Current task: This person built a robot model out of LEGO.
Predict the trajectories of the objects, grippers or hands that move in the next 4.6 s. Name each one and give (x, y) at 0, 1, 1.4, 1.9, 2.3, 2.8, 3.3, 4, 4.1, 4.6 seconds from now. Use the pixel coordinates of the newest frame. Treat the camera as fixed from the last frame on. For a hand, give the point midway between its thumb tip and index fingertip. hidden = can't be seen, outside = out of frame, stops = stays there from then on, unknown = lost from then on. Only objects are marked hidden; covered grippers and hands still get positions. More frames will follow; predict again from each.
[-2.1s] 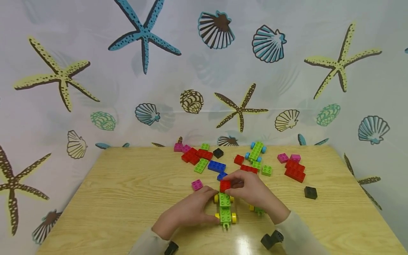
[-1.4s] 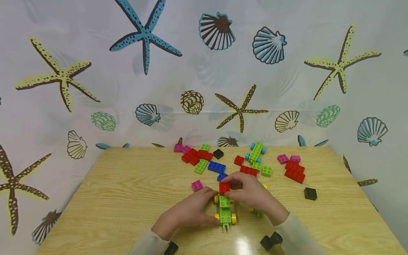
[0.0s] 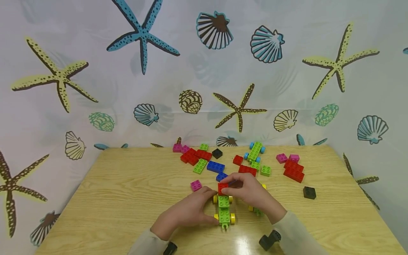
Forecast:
red square brick: (223, 188) (223, 188) (223, 188) (223, 188) (223, 189) (223, 189) (221, 188) (211, 181) (211, 179) (208, 177)
green yellow-wheeled base with green brick: (224, 211) (224, 211) (224, 211) (224, 211) (224, 211) (224, 211) (221, 210) (212, 201) (212, 199) (210, 197)
green yellow-wheeled base: (258, 210) (258, 210) (258, 210) (258, 210) (258, 210) (258, 210) (258, 210) (259, 197) (258, 197) (254, 198)
left hand: (207, 199) (208, 199) (207, 199) (208, 199) (207, 199) (207, 199) (205, 198) (197, 191) (197, 189) unknown
right hand: (209, 181) (209, 180) (208, 179) (208, 179) (208, 181) (208, 181) (232, 172) (240, 187) (240, 188) (236, 190)

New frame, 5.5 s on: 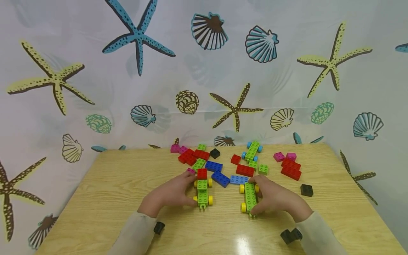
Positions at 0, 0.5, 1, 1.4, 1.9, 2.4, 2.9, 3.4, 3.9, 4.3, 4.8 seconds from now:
green yellow-wheeled base: (251, 198) (250, 200) (245, 200) (244, 200) (243, 201) (239, 201) stops
left hand: (189, 184) (188, 175) (220, 190) (226, 190) (225, 193) (222, 193) stops

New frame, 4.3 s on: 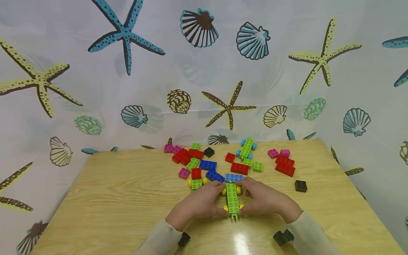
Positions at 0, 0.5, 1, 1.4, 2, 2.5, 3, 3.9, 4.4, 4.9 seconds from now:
pink square brick: (273, 154) (273, 154) (273, 154) (273, 154) (273, 154) (272, 152) (272, 152) (267, 150) (260, 160) (246, 173)
right hand: (222, 190) (226, 189) (236, 180) (249, 155) (254, 145) (253, 149) (254, 150) (249, 147) (242, 156) (230, 169)

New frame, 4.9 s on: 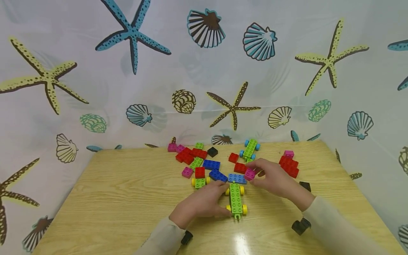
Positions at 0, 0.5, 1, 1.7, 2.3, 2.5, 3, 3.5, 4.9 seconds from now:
pink square brick: (250, 174) (240, 186) (236, 190) stops
right hand: (233, 169) (226, 180) (221, 184) stops

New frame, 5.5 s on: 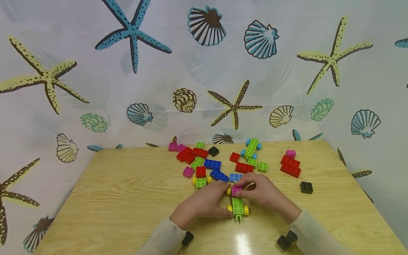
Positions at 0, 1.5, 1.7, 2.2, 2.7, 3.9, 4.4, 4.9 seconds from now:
long lime green brick: (198, 162) (198, 162) (198, 162) (198, 162) (196, 165) (207, 158) (225, 165) (236, 184)
right hand: (221, 183) (197, 154) (191, 155) (187, 158) (187, 160) (197, 156) (214, 162) (224, 179)

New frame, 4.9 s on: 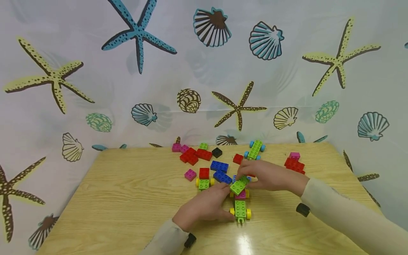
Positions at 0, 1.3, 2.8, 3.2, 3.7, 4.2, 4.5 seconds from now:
right hand: (227, 180) (222, 187) (225, 184) (225, 184) stops

